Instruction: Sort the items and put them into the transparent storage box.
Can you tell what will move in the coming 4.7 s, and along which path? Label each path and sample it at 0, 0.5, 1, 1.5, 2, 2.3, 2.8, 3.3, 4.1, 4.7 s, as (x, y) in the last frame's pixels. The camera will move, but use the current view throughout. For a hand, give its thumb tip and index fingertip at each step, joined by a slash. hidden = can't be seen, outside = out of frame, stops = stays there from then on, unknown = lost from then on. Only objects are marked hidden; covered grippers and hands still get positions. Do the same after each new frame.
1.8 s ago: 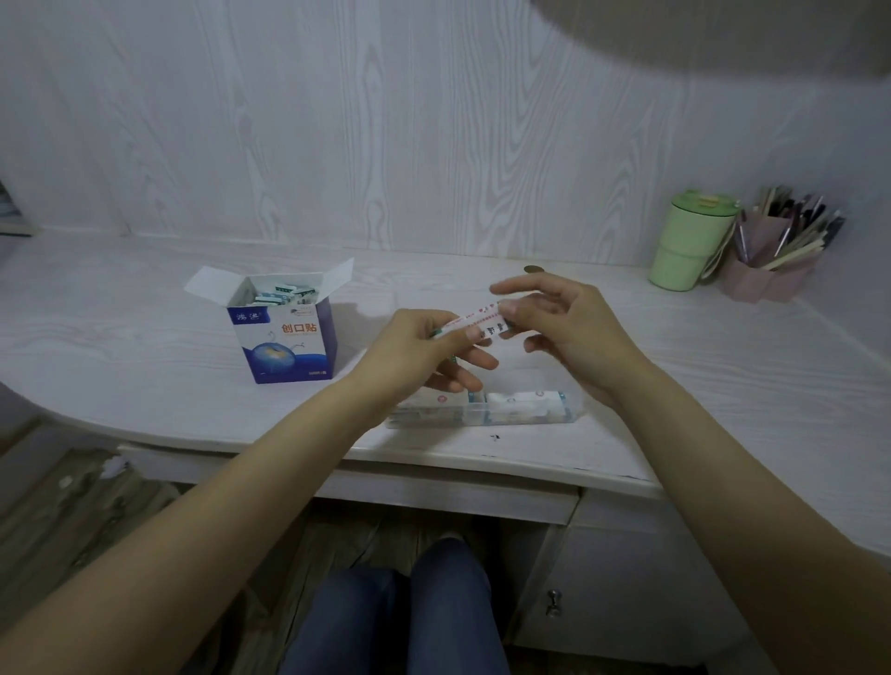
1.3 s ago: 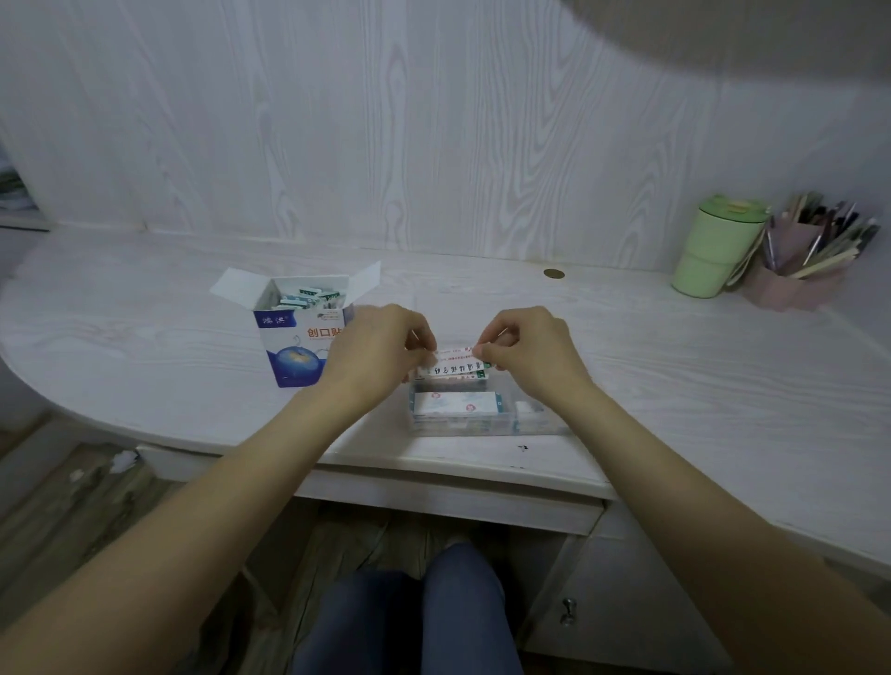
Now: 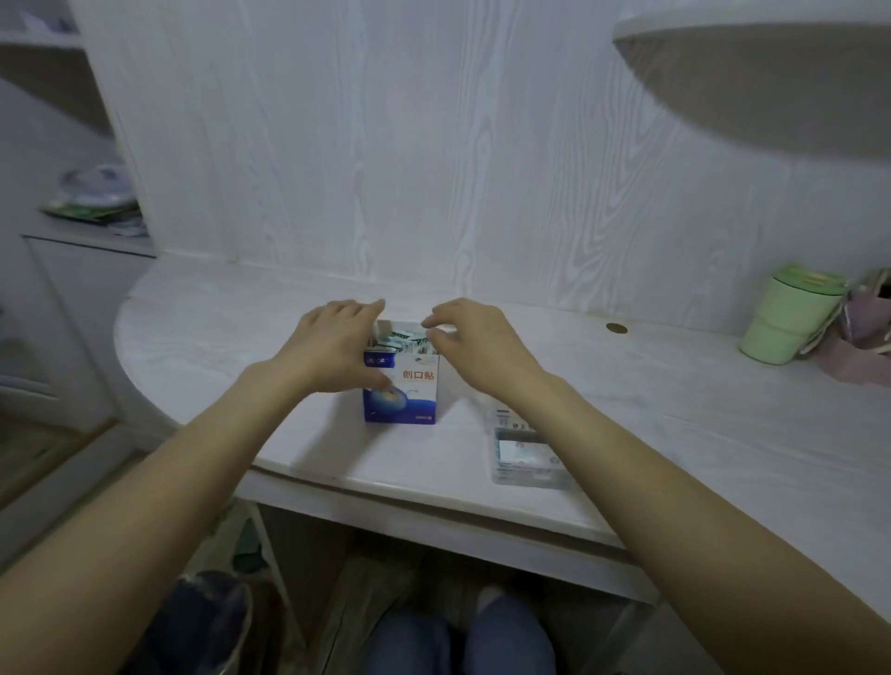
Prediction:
bunch of wrapped bandages: hidden hidden hidden (428, 310) (526, 355) (555, 384) (518, 333) (501, 330) (532, 364) (534, 372)
green and white wrapped bandage: hidden hidden hidden hidden hidden hidden (571, 389) (535, 414) (553, 423) (553, 423)
blue and white wrapped bandage: hidden hidden hidden hidden hidden hidden hidden hidden (571, 358) (584, 385)
left hand: (396, 384)/(380, 297) (398, 402)/(388, 327) (401, 398)/(390, 323) (414, 388)/(388, 300) (515, 350)/(518, 365) (562, 392)/(565, 387) (521, 347)/(527, 342) (507, 341)/(509, 336) (548, 386)/(557, 388) (543, 378)/(556, 384)
right hand: (429, 325)/(422, 316) (402, 346)/(395, 349) (406, 331)/(409, 329) (469, 297)/(457, 287) (550, 347)/(541, 334) (573, 377)/(579, 349) (595, 387)/(591, 377) (546, 398)/(542, 390) (567, 330)/(557, 340) (609, 368)/(609, 358)

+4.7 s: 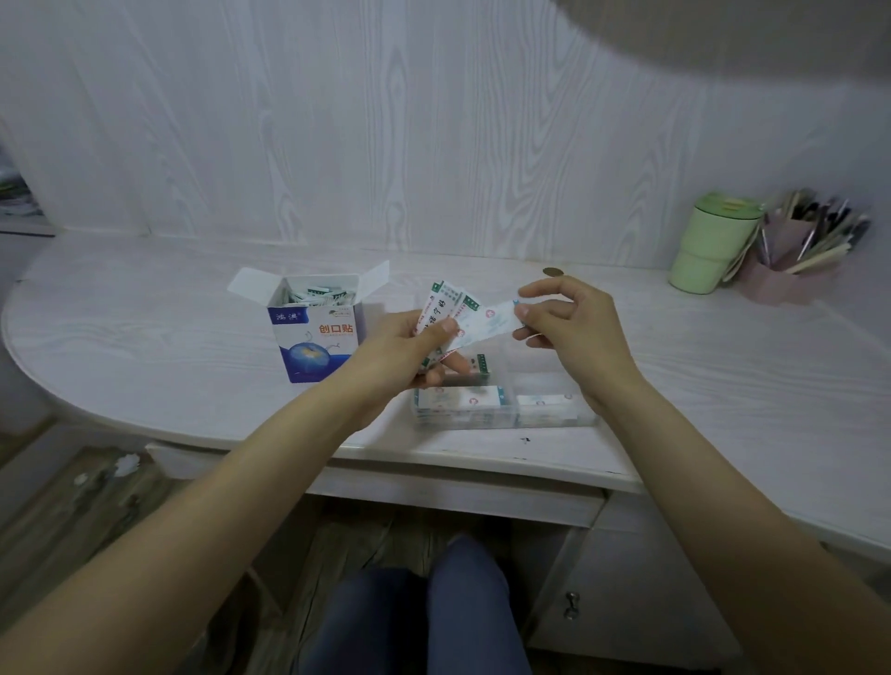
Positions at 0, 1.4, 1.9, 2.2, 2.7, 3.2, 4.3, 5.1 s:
bunch of wrapped bandages: (443, 315) (502, 305) (494, 304) (492, 304) (493, 315) (471, 309) (483, 302) (465, 301)
blue and white wrapped bandage: (487, 322) (544, 406) (540, 407) (545, 407) (554, 407) stops
green and white wrapped bandage: hidden hidden hidden hidden hidden (503, 339) (545, 353) (536, 378)
left hand: (451, 320)/(467, 325) (498, 301)/(514, 306) (491, 300)/(506, 303) (490, 302)/(504, 305) (497, 305)/(513, 317) (488, 321)/(481, 306) (481, 302)/(489, 307) (458, 300)/(457, 316)
right hand: (519, 304)/(519, 294) (565, 389)/(577, 379) (525, 388)/(531, 383) (528, 384)/(535, 383) (508, 317)/(510, 314) (513, 321)/(519, 312) (552, 336)/(560, 334) (551, 364)/(538, 361)

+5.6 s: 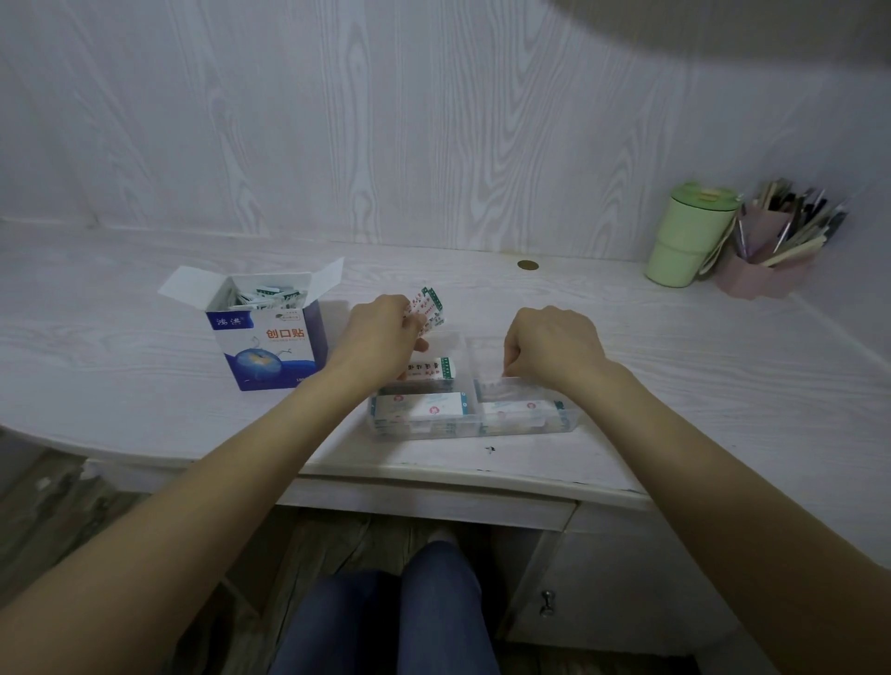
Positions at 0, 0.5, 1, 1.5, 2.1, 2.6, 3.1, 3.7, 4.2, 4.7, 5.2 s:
bunch of wrapped bandages: (425, 309) (424, 309) (455, 304) (451, 304) (467, 310) (490, 326) (515, 341) (502, 376) (505, 383) stops
left hand: (418, 307)/(417, 324) (417, 307)/(417, 323) (471, 312)/(475, 304) (450, 302)/(444, 291) (451, 296)/(468, 300) (489, 332)/(498, 326) (491, 343)/(494, 336) (469, 349)/(486, 357) (488, 356)/(479, 353) (469, 356)/(473, 351) (469, 357)/(475, 353)
right hand: (518, 365)/(509, 362) (482, 345)/(492, 373) (466, 293)/(469, 300) (482, 302)/(487, 296) (481, 301)/(487, 289) (500, 310)/(518, 304) (530, 335)/(528, 327) (521, 366)/(510, 367) (518, 359)/(510, 362) (535, 349)/(533, 347) (543, 351)/(529, 358)

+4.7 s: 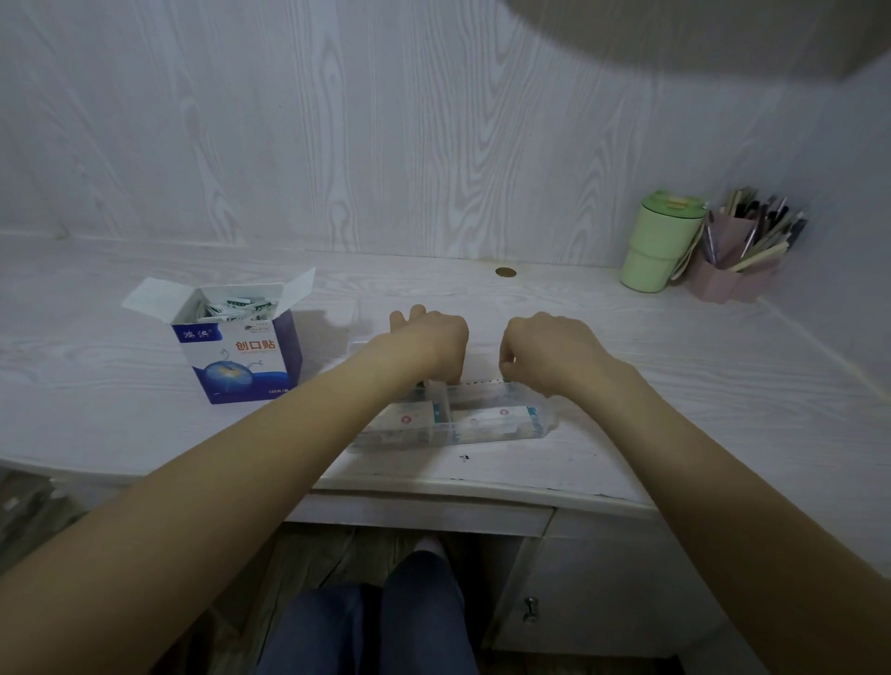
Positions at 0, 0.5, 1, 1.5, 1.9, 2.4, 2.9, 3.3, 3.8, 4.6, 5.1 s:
bunch of wrapped bandages: hidden hidden hidden hidden hidden (227, 292) (260, 232) (388, 305) (430, 309) (410, 297) (415, 298)
green and white wrapped bandage: hidden hidden hidden hidden hidden hidden hidden hidden (460, 342) (476, 390) (474, 396)
left hand: (446, 365)/(450, 360) (445, 365)/(451, 362) (386, 291)/(393, 281) (230, 344)/(215, 264) (220, 354)/(213, 280) (221, 354)/(218, 281) (218, 193)/(281, 244) (386, 304)/(414, 312) (436, 315)/(451, 320) (402, 298)/(412, 295) (407, 299)/(420, 297)
right hand: (510, 356)/(508, 354) (518, 359)/(505, 365) (459, 298)/(441, 295) (242, 264)/(226, 267) (244, 275)/(244, 282) (257, 261)/(251, 264) (309, 204)/(308, 209) (406, 282)/(423, 280) (479, 326)/(476, 309) (488, 375)/(476, 378) (471, 370)/(497, 391)

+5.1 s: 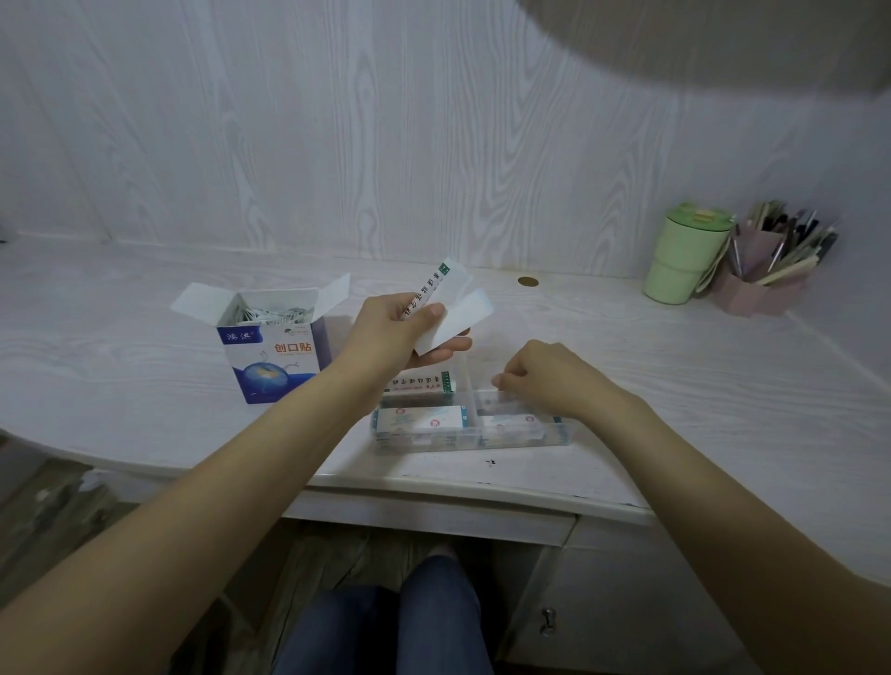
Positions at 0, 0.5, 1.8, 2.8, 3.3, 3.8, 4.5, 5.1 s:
bunch of wrapped bandages: (447, 305) (467, 316) (455, 333) (465, 325) (436, 309) (436, 316) (438, 312) (447, 318)
blue and white wrapped bandage: hidden (486, 340) (515, 422) stops
green and white wrapped bandage: hidden hidden hidden hidden (486, 338) (517, 364) (504, 400) (509, 399)
left hand: (439, 305)/(451, 303) (468, 326)/(480, 323) (460, 343)/(464, 338) (468, 328)/(480, 327) (440, 319)/(451, 317) (440, 327)/(448, 324) (444, 324)/(453, 323) (456, 336)/(460, 331)
right hand: (497, 376)/(523, 397) (503, 328)/(500, 322) (527, 404)/(524, 403) (502, 325)/(497, 321) (523, 311)/(516, 322) (535, 351)/(532, 345) (510, 374)/(496, 383) (485, 357)/(478, 330)

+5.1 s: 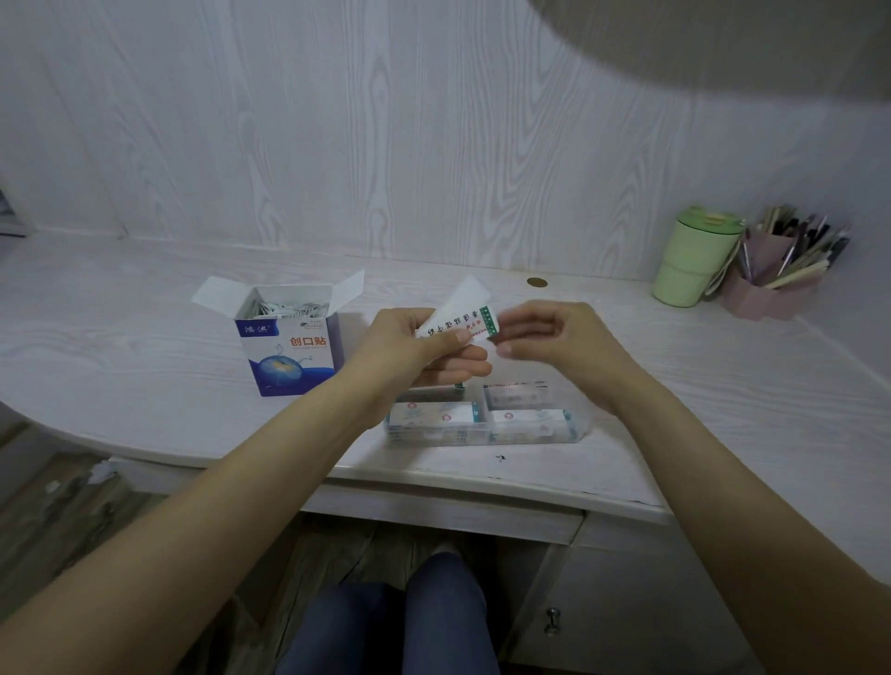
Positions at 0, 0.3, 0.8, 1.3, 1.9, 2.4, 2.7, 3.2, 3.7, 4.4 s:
bunch of wrapped bandages: (459, 315) (482, 314) (475, 316) (494, 312) (507, 339) (545, 404) (539, 423) (536, 424) (536, 426) (526, 427)
green and white wrapped bandage: hidden (484, 344) (523, 376) (510, 391) (519, 389) stops
left hand: (469, 332)/(473, 328) (473, 317)/(496, 338) (465, 308)/(490, 324) (469, 307)/(494, 324) (505, 337)/(518, 326) (516, 398)/(520, 378) (514, 396)/(516, 388) (504, 392)/(508, 385) (500, 397)/(501, 389) (369, 290)/(361, 242)
right hand: (496, 353)/(490, 327) (504, 334)/(505, 321) (532, 363)/(537, 353) (530, 379)/(523, 384) (539, 304)/(528, 326) (556, 394)/(559, 394) (552, 405)/(552, 407) (549, 406)/(548, 404) (550, 408)/(544, 407) (429, 293)/(417, 276)

